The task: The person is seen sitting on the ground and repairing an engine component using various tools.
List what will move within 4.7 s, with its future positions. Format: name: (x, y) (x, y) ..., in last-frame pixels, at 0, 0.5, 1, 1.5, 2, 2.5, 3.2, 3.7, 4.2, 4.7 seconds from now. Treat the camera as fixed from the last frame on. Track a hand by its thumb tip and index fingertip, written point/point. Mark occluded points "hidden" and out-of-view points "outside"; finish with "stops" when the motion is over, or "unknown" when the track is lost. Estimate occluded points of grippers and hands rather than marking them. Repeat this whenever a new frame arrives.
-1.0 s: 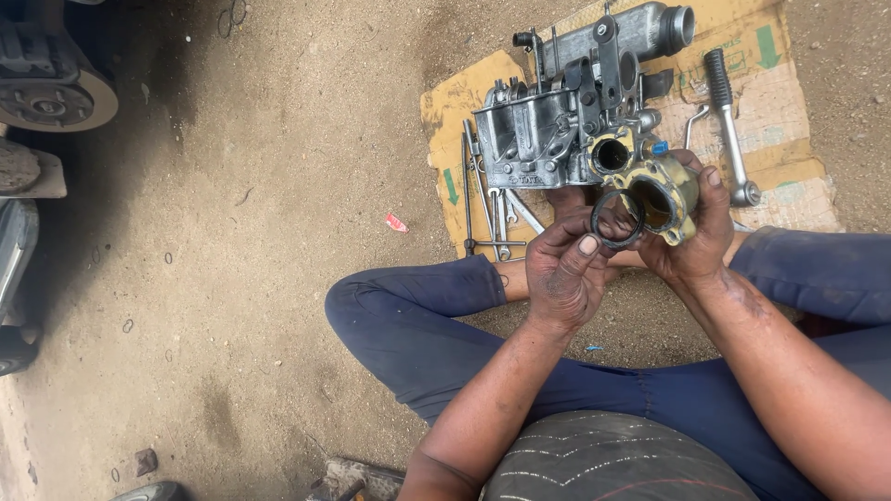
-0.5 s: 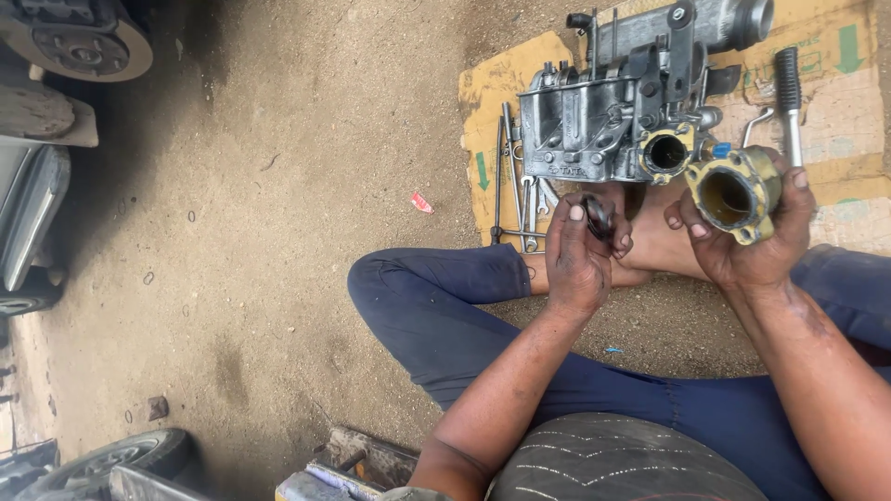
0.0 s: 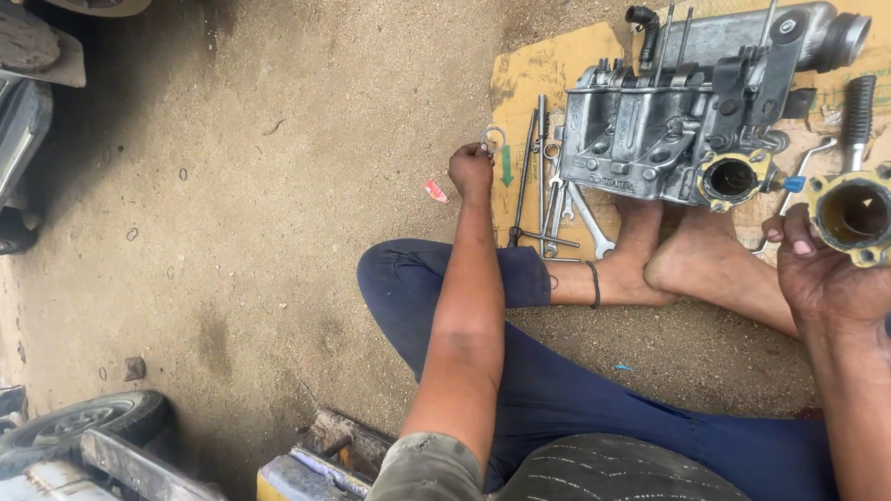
yellowish metal thermostat housing: (852, 216) (849, 221) (852, 222) (854, 227) outside outside outside outside outside outside
black rubber seal ring: (494, 138) (513, 152) (546, 148) (523, 141) (522, 151) stops
bunch of wrenches: (547, 202) (547, 202) (561, 220) stops
left hand: (483, 145)/(483, 148) (506, 156)/(505, 159) (538, 152)/(542, 154) (517, 147)/(515, 150) (462, 129)/(460, 128) (512, 341)/(501, 289) (572, 216)/(555, 211) (671, 242)/(676, 190) (675, 236)/(692, 186) (669, 250)/(685, 197)
right hand: outside/(836, 231) (870, 222)/(835, 245) (881, 228)/(835, 245) outside/(835, 235) outside/(884, 225) outside outside outside outside outside

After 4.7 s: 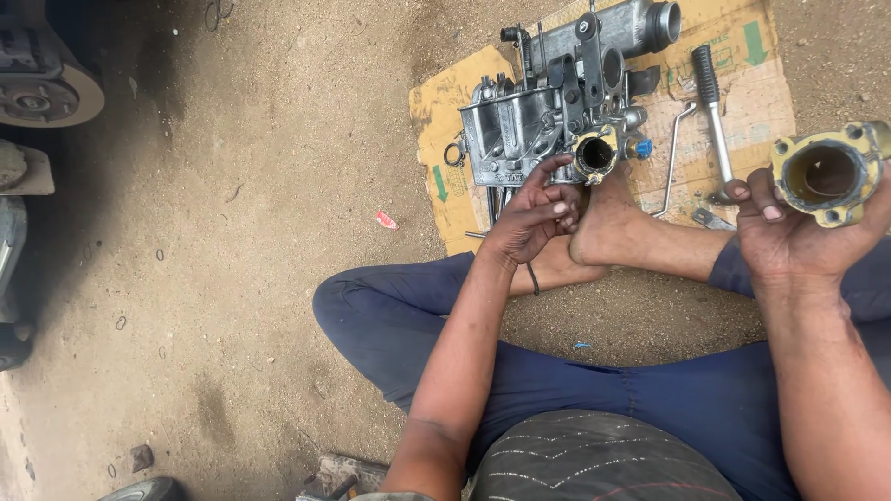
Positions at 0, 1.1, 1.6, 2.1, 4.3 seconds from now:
yellowish metal thermostat housing: (827, 173) (847, 125) (604, 183) (595, 234) (515, 208)
left hand: (566, 214)/(572, 166) (490, 225)/(474, 223) (541, 231)/(549, 204) (614, 256)/(613, 217) (540, 219)/(537, 204)
right hand: (884, 177)/(809, 184) (888, 149)/(837, 137) (612, 218)/(635, 180) (624, 277)/(627, 255) outside

